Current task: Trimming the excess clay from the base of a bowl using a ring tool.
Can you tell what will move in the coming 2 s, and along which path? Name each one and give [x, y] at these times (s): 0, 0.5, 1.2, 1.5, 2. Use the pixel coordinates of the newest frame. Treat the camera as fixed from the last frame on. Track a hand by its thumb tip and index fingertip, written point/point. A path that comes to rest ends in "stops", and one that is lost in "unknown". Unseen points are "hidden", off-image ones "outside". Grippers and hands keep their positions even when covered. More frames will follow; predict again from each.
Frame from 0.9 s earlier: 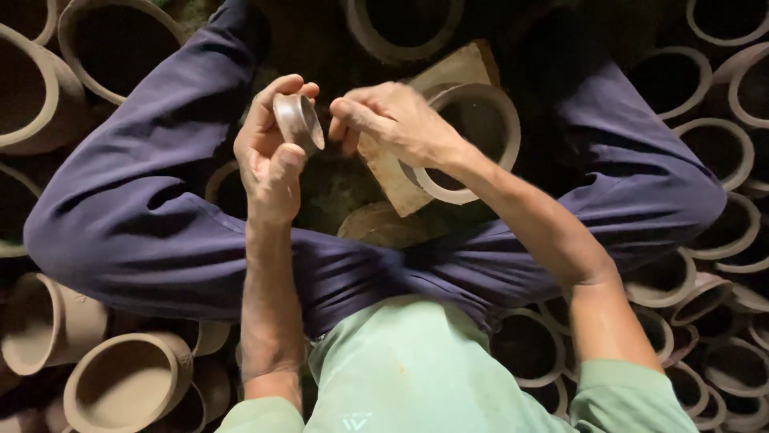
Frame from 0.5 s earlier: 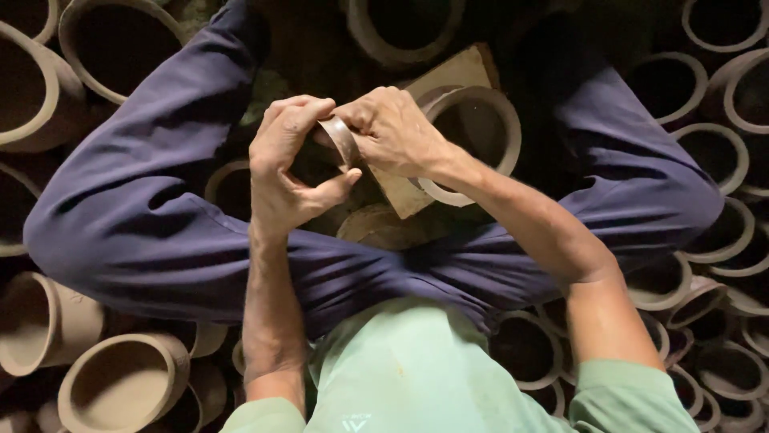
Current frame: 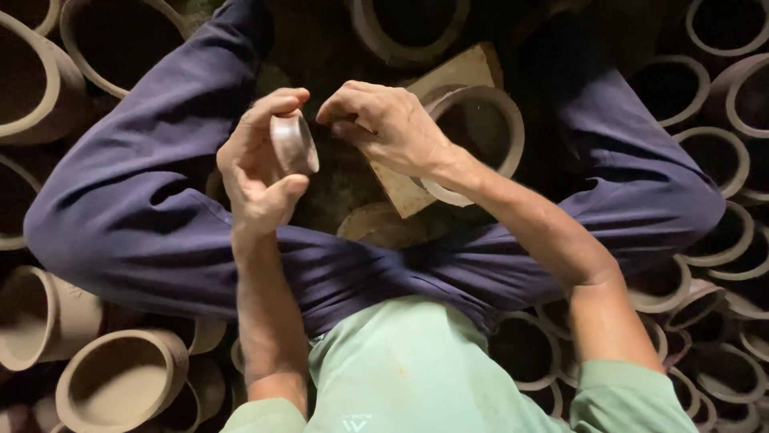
metal ring trimming tool: [293, 143] [291, 146] [315, 142] [340, 137] [348, 141]
left hand: [305, 178]/[292, 105] [286, 184]/[285, 103] [339, 182]/[292, 117] [359, 174]/[315, 113] [348, 168]/[332, 119]
right hand: [329, 124]/[332, 124] [304, 134]/[299, 102] [313, 114]/[321, 107] [336, 118]/[332, 126] [326, 138]/[343, 140]

